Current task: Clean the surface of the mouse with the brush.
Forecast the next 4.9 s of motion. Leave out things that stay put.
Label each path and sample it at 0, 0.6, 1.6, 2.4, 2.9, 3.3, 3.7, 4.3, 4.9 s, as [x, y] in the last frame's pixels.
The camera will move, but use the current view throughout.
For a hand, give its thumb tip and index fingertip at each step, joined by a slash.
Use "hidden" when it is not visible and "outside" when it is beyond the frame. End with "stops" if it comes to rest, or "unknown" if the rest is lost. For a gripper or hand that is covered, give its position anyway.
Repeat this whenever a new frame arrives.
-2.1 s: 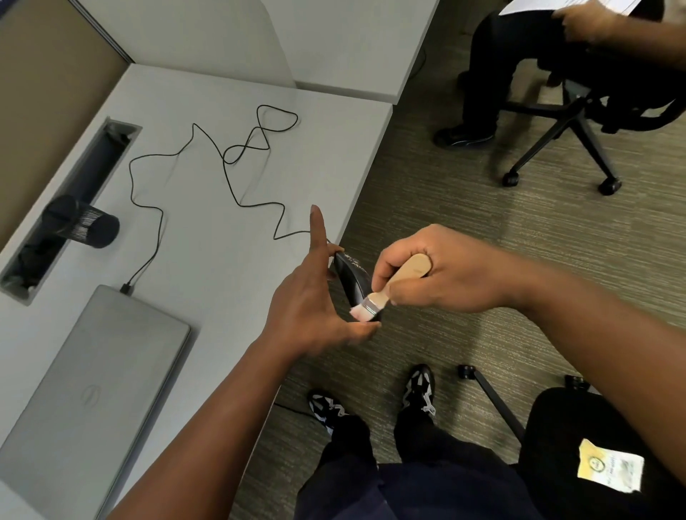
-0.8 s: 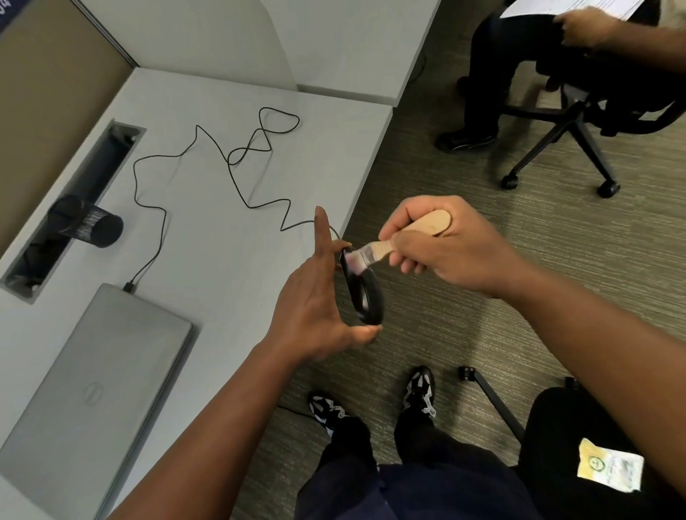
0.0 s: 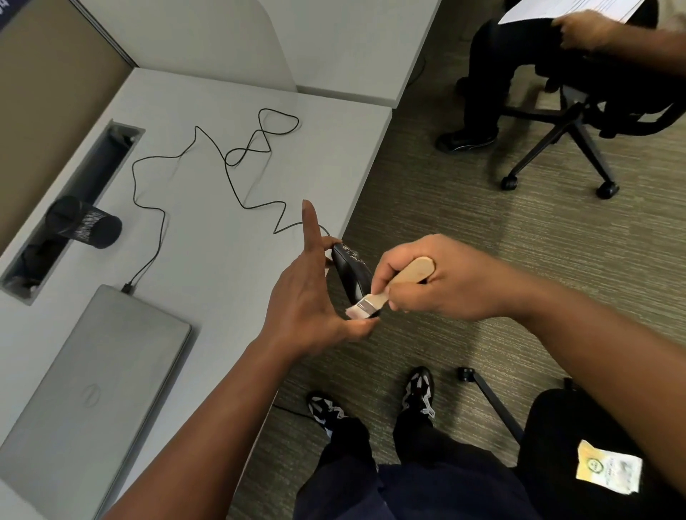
black wired mouse: [355, 279] [361, 275] [359, 268] [360, 267] [359, 266] [362, 272] [364, 277] [363, 286] [370, 295]
small wooden-handled brush: [392, 287] [430, 260] [395, 251] [414, 211] [421, 212] [406, 233] [401, 218] [427, 210] [404, 228]
left hand: [381, 320]/[304, 202] [385, 319]/[307, 200] [379, 316]/[313, 205] [376, 316]/[307, 206] [373, 317]/[311, 209] [373, 322]/[316, 212] [375, 326]/[320, 215] [373, 338]/[323, 225] [377, 348]/[331, 229]
right hand: [393, 296]/[382, 301] [429, 264]/[418, 267] [401, 239]/[396, 241] [418, 208]/[405, 210] [420, 212]/[413, 211] [403, 229]/[398, 233] [400, 205]/[395, 213] [426, 199]/[420, 202] [391, 222]/[394, 225]

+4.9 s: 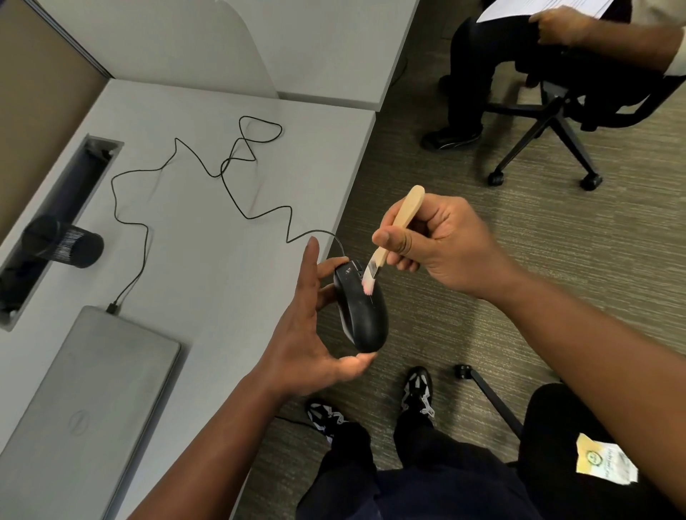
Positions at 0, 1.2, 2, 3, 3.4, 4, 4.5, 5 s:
small wooden-handled brush: [391, 239] [396, 232] [399, 229] [387, 236] [387, 237] [400, 256] [397, 235] [411, 252]
left hand: [371, 361]/[317, 242] [374, 366]/[320, 249] [376, 358]/[318, 243] [371, 365]/[325, 249] [373, 366]/[331, 254] [376, 356]/[345, 259] [376, 354]/[337, 256] [370, 348]/[331, 253]
right hand: [377, 234]/[382, 235] [385, 220]/[391, 227] [390, 212]/[399, 231] [374, 223]/[379, 233] [376, 230]/[379, 235] [381, 245]/[390, 255] [387, 239]/[390, 233] [402, 242]/[402, 255]

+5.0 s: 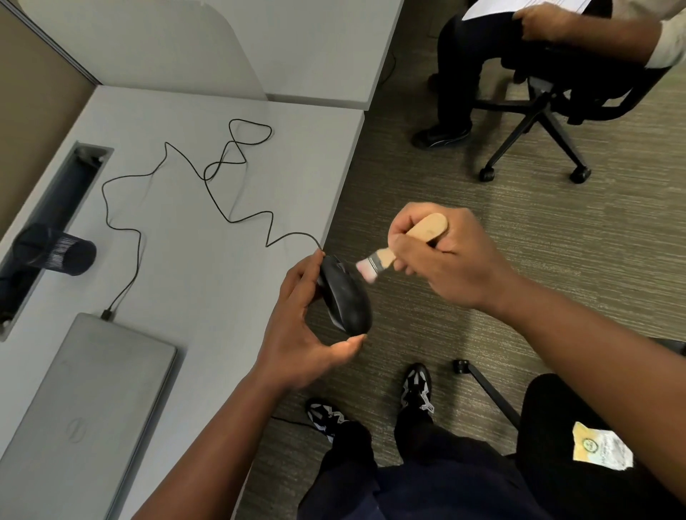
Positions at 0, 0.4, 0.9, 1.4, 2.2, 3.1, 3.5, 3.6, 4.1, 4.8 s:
small wooden-handled brush: [401, 247] [387, 264] [376, 268] [385, 256] [362, 280] [394, 265] [411, 234] [392, 240] [407, 226] [380, 223]
left hand: [364, 344]/[323, 251] [363, 343]/[322, 251] [357, 335]/[317, 246] [355, 336]/[316, 248] [365, 335]/[291, 228] [365, 341]/[313, 241] [367, 341]/[318, 245] [368, 341]/[322, 245] [369, 341]/[329, 250] [367, 340]/[334, 250]
right hand: [392, 237]/[392, 250] [379, 257]/[378, 270] [376, 279]/[363, 276] [384, 268]/[376, 264] [360, 291]/[359, 289] [399, 267]/[394, 263] [409, 241]/[406, 232] [397, 242]/[392, 236] [401, 233]/[403, 222] [385, 226]/[373, 222]

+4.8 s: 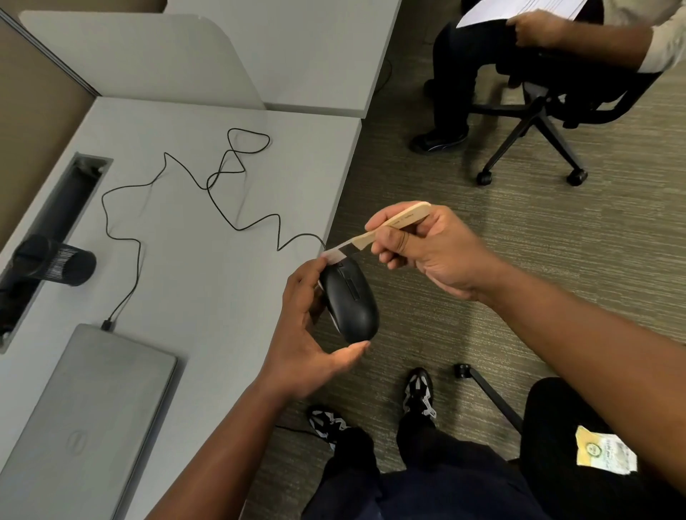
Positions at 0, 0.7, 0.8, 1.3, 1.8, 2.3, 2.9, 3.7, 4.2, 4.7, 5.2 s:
black wired mouse: [349, 300] [345, 303] [349, 302] [347, 297] [347, 298] [344, 295] [338, 293] [350, 310] [345, 305] [349, 306] [356, 314]
small wooden-handled brush: [377, 233] [395, 223] [391, 223] [395, 232] [389, 234] [387, 234] [395, 252] [383, 219] [388, 234] [398, 219] [371, 223]
left hand: [367, 348]/[333, 259] [369, 354]/[323, 261] [369, 352]/[325, 261] [369, 348]/[318, 258] [369, 348]/[320, 258] [367, 344]/[320, 255] [362, 340]/[314, 251] [362, 365]/[332, 260] [358, 358]/[322, 254] [360, 360]/[328, 257] [367, 367]/[342, 261]
right hand: [382, 235]/[370, 231] [395, 221]/[388, 221] [395, 216]/[387, 220] [396, 230]/[390, 232] [389, 228]/[386, 229] [388, 232]/[381, 236] [392, 241]/[385, 246] [368, 220]/[373, 222] [388, 228]/[379, 230] [381, 214]/[383, 221] [343, 227]/[366, 227]

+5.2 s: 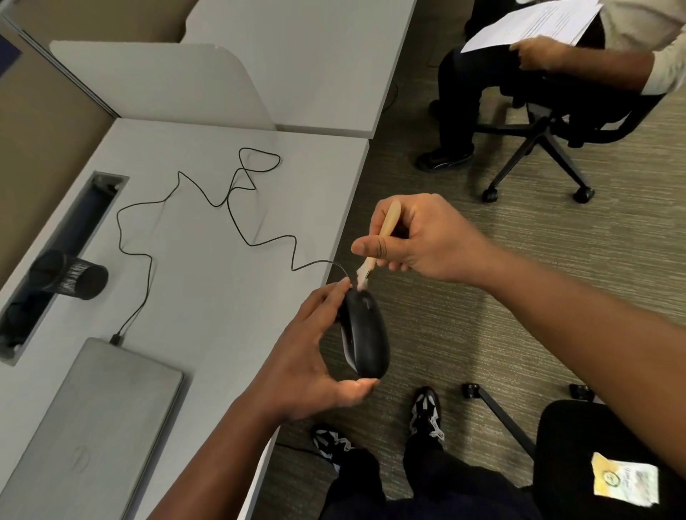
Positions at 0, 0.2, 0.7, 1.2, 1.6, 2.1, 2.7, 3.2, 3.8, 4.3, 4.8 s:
black wired mouse: [364, 332] [361, 336] [359, 340] [353, 333] [359, 341] [360, 336] [350, 326] [346, 318] [338, 299] [348, 294] [347, 299]
small wooden-handled brush: [379, 243] [384, 259] [382, 240] [388, 277] [383, 269] [394, 240] [412, 290] [405, 280] [429, 271] [398, 297] [397, 295]
left hand: [375, 387]/[350, 279] [375, 389]/[347, 279] [367, 394]/[347, 285] [366, 387]/[340, 279] [363, 396]/[351, 287] [365, 389]/[349, 282] [362, 378]/[336, 280] [363, 367]/[327, 274] [360, 344]/[315, 264] [370, 345]/[326, 257] [368, 355]/[327, 251]
right hand: [352, 247]/[374, 247] [361, 252]/[377, 255] [368, 244]/[376, 241] [379, 268]/[383, 270] [374, 265]/[375, 263] [384, 239]/[390, 242] [406, 283]/[407, 285] [406, 273]/[403, 275] [432, 258]/[429, 265] [385, 280]/[365, 291] [369, 282]/[353, 284]

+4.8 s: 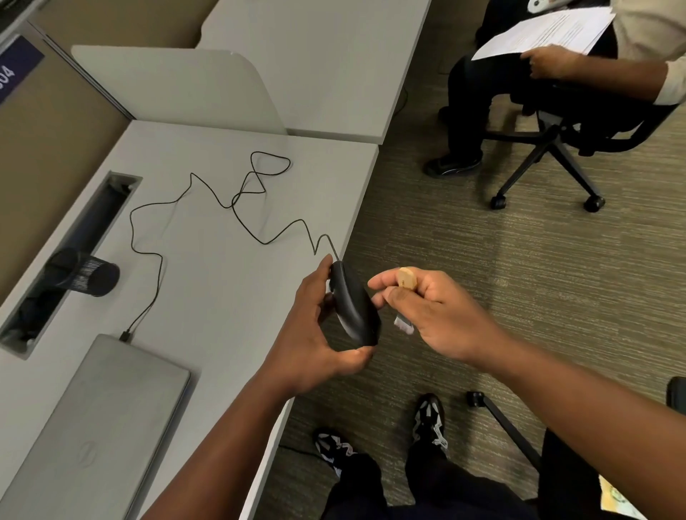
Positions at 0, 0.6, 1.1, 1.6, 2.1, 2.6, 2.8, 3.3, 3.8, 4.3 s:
black wired mouse: [355, 303] [343, 299] [354, 307] [356, 323] [349, 310] [353, 319] [341, 308] [340, 303] [328, 301] [330, 300]
small wooden-handled brush: [405, 300] [406, 284] [386, 272] [394, 226] [393, 281] [396, 253] [400, 253] [390, 273] [400, 292] [384, 270]
left hand: [375, 360]/[336, 255] [371, 351]/[338, 258] [369, 361]/[351, 269] [363, 377]/[356, 282] [360, 361]/[349, 275] [364, 365]/[354, 279] [361, 351]/[350, 275] [359, 342]/[348, 274] [346, 338]/[336, 276] [345, 329]/[334, 274]
right hand: [378, 287]/[362, 288] [398, 266]/[382, 271] [377, 252]/[382, 247] [383, 212]/[392, 212] [393, 269]/[388, 265] [399, 236]/[400, 240] [406, 238]/[404, 246] [398, 249]/[400, 253] [395, 275]/[399, 276] [385, 259]/[385, 257]

